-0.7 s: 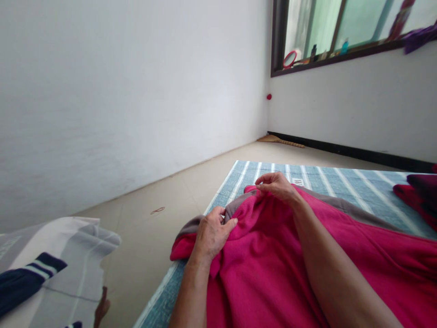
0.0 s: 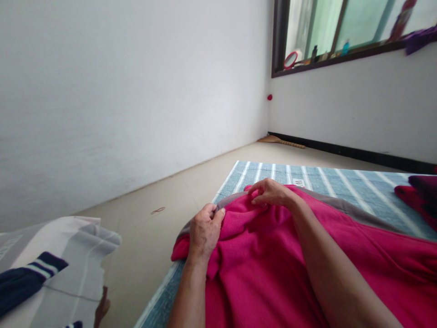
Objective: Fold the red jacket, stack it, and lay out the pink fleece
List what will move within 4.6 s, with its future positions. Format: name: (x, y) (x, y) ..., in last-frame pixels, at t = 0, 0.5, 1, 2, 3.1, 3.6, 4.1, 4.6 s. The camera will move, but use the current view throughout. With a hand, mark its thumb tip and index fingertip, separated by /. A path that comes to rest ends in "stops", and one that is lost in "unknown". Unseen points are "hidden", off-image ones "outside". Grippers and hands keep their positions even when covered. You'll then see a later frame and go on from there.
left hand: (223, 209)/(221, 217) (229, 210)/(225, 212) (225, 212)/(227, 208) (224, 208)/(221, 203) (222, 229)/(228, 218) (202, 209)/(205, 208) (218, 225)/(205, 244) (217, 218)/(221, 218)
right hand: (254, 203)/(247, 200) (251, 193)/(255, 201) (249, 187)/(257, 197) (243, 184)/(242, 184) (243, 206)/(238, 204) (247, 183)/(243, 181) (250, 192)/(249, 190) (251, 191)/(249, 188)

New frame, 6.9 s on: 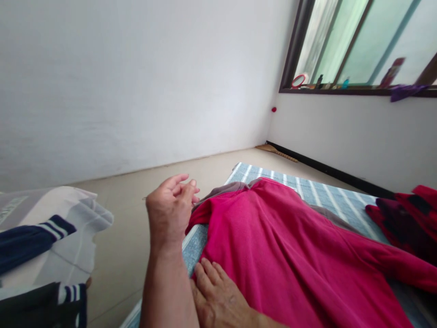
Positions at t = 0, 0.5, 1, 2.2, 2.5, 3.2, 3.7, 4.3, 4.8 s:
pink fleece jacket with grey shoulders: (287, 260) (295, 272) (299, 279) outside outside outside outside outside outside
left hand: (197, 182)/(192, 175) (225, 147)/(219, 135) (213, 247)/(204, 252) (223, 314)/(215, 302) (216, 325)/(208, 311) outside/(197, 315) (206, 327)/(198, 310) unknown
right hand: (195, 306)/(186, 285) outside/(186, 280) outside/(190, 311) outside outside outside outside unknown

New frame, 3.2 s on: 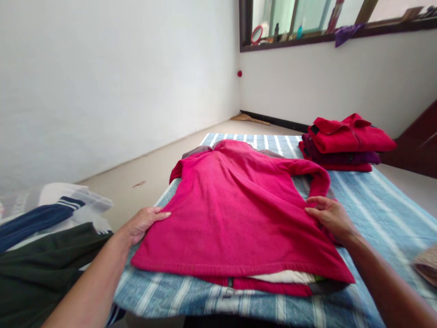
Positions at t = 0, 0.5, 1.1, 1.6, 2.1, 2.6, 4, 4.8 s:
left hand: (174, 216)/(173, 215) (177, 215)/(174, 214) (238, 263)/(241, 265) (253, 270)/(257, 273) (253, 266)/(258, 275) (246, 261)/(253, 268) (239, 270)/(245, 279) (152, 293)/(162, 287)
right hand: (304, 208)/(303, 204) (307, 212)/(307, 210) (272, 261)/(267, 265) (267, 268)/(263, 271) (266, 268)/(263, 271) (267, 267)/(263, 271) (267, 268)/(265, 272) (265, 266)/(262, 270)

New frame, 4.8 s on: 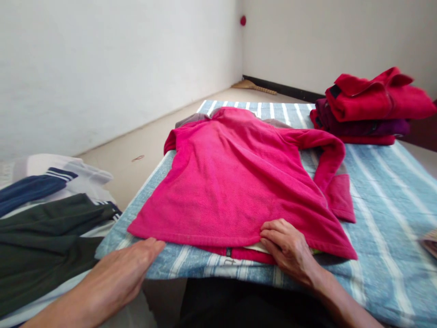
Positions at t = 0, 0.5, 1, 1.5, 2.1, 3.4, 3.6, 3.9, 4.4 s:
pink fleece jacket with grey shoulders: (240, 173) (238, 173) (238, 172) (238, 171) (238, 172) (241, 178) (242, 179) (243, 181) (243, 184)
left hand: (146, 262)/(156, 256) (242, 258)/(243, 272) (252, 249)/(252, 262) (248, 250)/(251, 263) (248, 243)/(251, 248) (218, 253)/(223, 254) (209, 248)/(215, 247) (205, 250)/(210, 255) (150, 213)/(153, 210)
right hand: (261, 239)/(258, 242) (263, 236)/(260, 241) (263, 236)/(259, 239) (264, 236)/(259, 239) (264, 236)/(259, 239) (279, 264)/(269, 262) (278, 264)/(270, 263) (263, 267)/(258, 263) (237, 270)/(224, 262)

